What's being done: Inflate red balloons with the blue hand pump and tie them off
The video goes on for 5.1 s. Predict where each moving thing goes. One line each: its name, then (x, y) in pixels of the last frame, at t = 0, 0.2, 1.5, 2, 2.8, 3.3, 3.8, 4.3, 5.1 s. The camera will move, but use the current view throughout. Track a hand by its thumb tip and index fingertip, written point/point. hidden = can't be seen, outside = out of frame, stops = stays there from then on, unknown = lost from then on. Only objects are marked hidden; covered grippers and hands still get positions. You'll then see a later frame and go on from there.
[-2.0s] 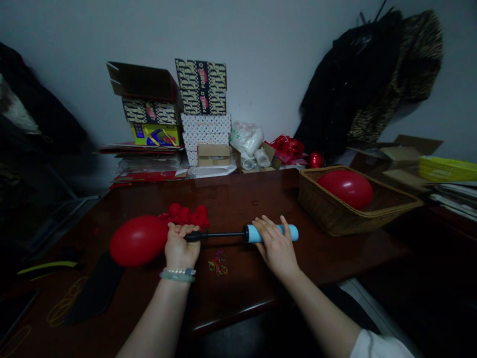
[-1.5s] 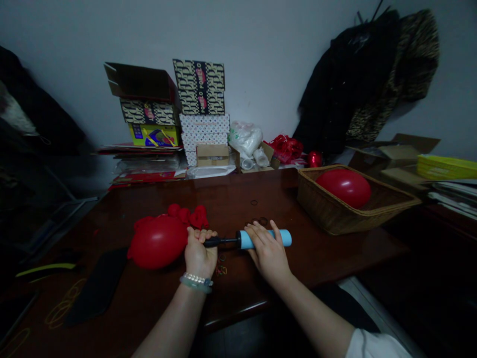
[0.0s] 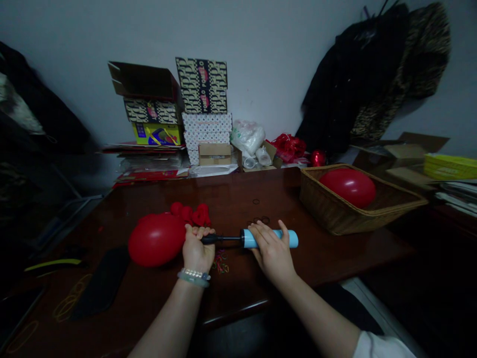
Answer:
red balloon: (157, 240) (165, 241) (161, 241) (172, 237) (142, 244) (161, 240) (164, 238) (170, 240) (160, 238)
left hand: (189, 223)/(194, 234) (198, 226)/(203, 237) (193, 225)/(198, 235) (203, 226)/(207, 236) (178, 222)/(183, 230) (192, 225)/(197, 233) (197, 225)/(201, 233) (202, 225)/(206, 234) (194, 223)/(198, 232)
right hand: (253, 241)/(248, 227) (248, 246)/(243, 230) (251, 246)/(245, 230) (245, 249)/(241, 233) (256, 241)/(251, 225) (257, 243)/(251, 228) (253, 244)/(248, 229) (247, 246)/(242, 231) (251, 245)/(247, 230)

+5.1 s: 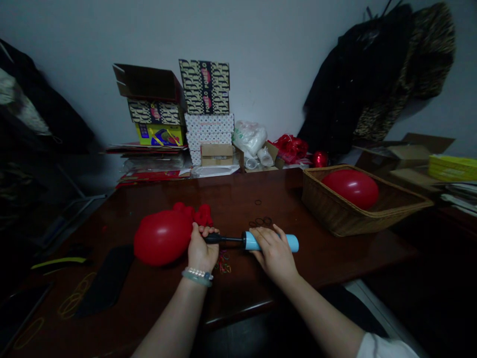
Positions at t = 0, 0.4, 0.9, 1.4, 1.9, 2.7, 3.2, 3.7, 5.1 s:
red balloon: (163, 238) (177, 239) (172, 239) (171, 239) (173, 237) (176, 235) stops
left hand: (197, 223)/(200, 232) (209, 227)/(213, 235) (205, 224)/(209, 235) (204, 224)/(208, 236) (205, 224)/(210, 230) (205, 222)/(215, 213) (205, 222)/(214, 213) (206, 222)/(214, 213) (205, 223)/(217, 217)
right hand: (253, 246)/(249, 230) (249, 249)/(245, 232) (247, 248)/(244, 230) (246, 249)/(244, 228) (248, 246)/(244, 229) (251, 244)/(245, 228) (251, 244)/(245, 228) (251, 244)/(245, 228) (243, 252)/(253, 219)

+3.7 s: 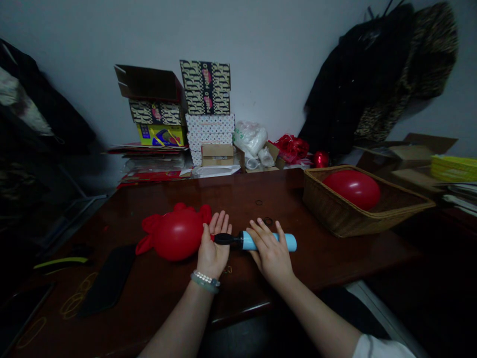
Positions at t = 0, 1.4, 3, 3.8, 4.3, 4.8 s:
blue hand pump: (252, 241) (252, 240) (252, 238) (254, 234) (255, 229) (257, 232)
red balloon: (178, 236) (179, 236) (171, 237) hidden hidden (168, 240)
left hand: (207, 223)/(215, 214) (206, 224)/(218, 218) (200, 219)/(206, 227) unknown
right hand: (252, 245)/(246, 229) (244, 252)/(254, 220) (250, 246)/(248, 227) (251, 240)/(249, 223) (259, 236)/(256, 220) (259, 240)/(256, 221)

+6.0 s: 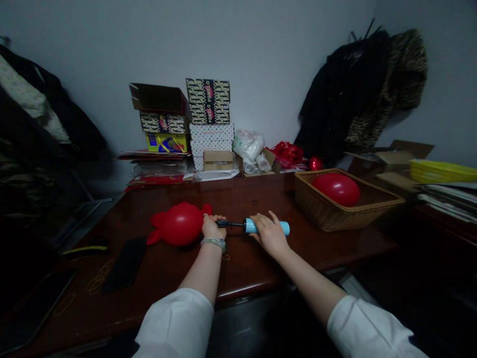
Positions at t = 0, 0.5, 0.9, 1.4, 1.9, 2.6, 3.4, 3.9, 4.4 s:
blue hand pump: (250, 226) (252, 225) (253, 225) (252, 225) (251, 225) (252, 228) (255, 228) (259, 235) (253, 232)
right hand: (254, 231)/(250, 217) (255, 231)/(252, 216) (255, 231)/(253, 216) (255, 230)/(252, 216) (253, 231)/(251, 217) (249, 234)/(247, 219) (257, 234)/(253, 219) (258, 241)/(257, 227) (249, 239)/(251, 222)

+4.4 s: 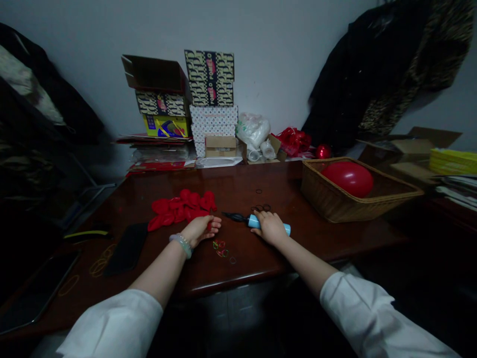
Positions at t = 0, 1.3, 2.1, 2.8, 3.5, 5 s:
blue hand pump: (256, 222) (258, 212) (269, 208) (265, 213) (264, 215) (255, 220)
red balloon: hidden (220, 218) (218, 228) (221, 237) (219, 224) (205, 222)
left hand: (215, 217)/(218, 220) (225, 208)/(223, 208) (225, 213)/(225, 210) (227, 222)/(230, 216) (226, 222)/(229, 215) (221, 203)/(225, 201)
right hand: (252, 229)/(255, 211) (257, 216)/(261, 204) (273, 217)/(274, 200) (271, 218)/(268, 202) (268, 221)/(267, 204) (256, 229)/(258, 210)

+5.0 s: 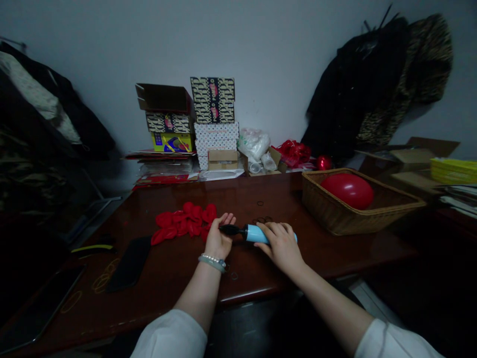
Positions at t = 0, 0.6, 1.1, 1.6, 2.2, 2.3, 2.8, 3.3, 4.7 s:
blue hand pump: (255, 234) (250, 237) (250, 235) (253, 233) (254, 231) (254, 231) (256, 227) (254, 219) (251, 220)
red balloon: (206, 236) (202, 241) (190, 240) (177, 235) (184, 232) (186, 236) (196, 234) (199, 228) (194, 230)
left hand: (222, 216)/(226, 214) (215, 216)/(216, 227) (204, 219)/(203, 231) (201, 219)/(200, 231) (205, 217)/(206, 223) (205, 217)/(207, 224) (210, 212)/(211, 216) (212, 208)/(217, 209) (207, 212)/(207, 217)
right hand: (256, 243)/(258, 223) (250, 247)/(251, 225) (255, 242)/(249, 225) (261, 238)/(256, 221) (263, 237)/(258, 220) (263, 237)/(258, 220) (264, 234)/(260, 217) (261, 227)/(257, 211) (257, 231)/(255, 211)

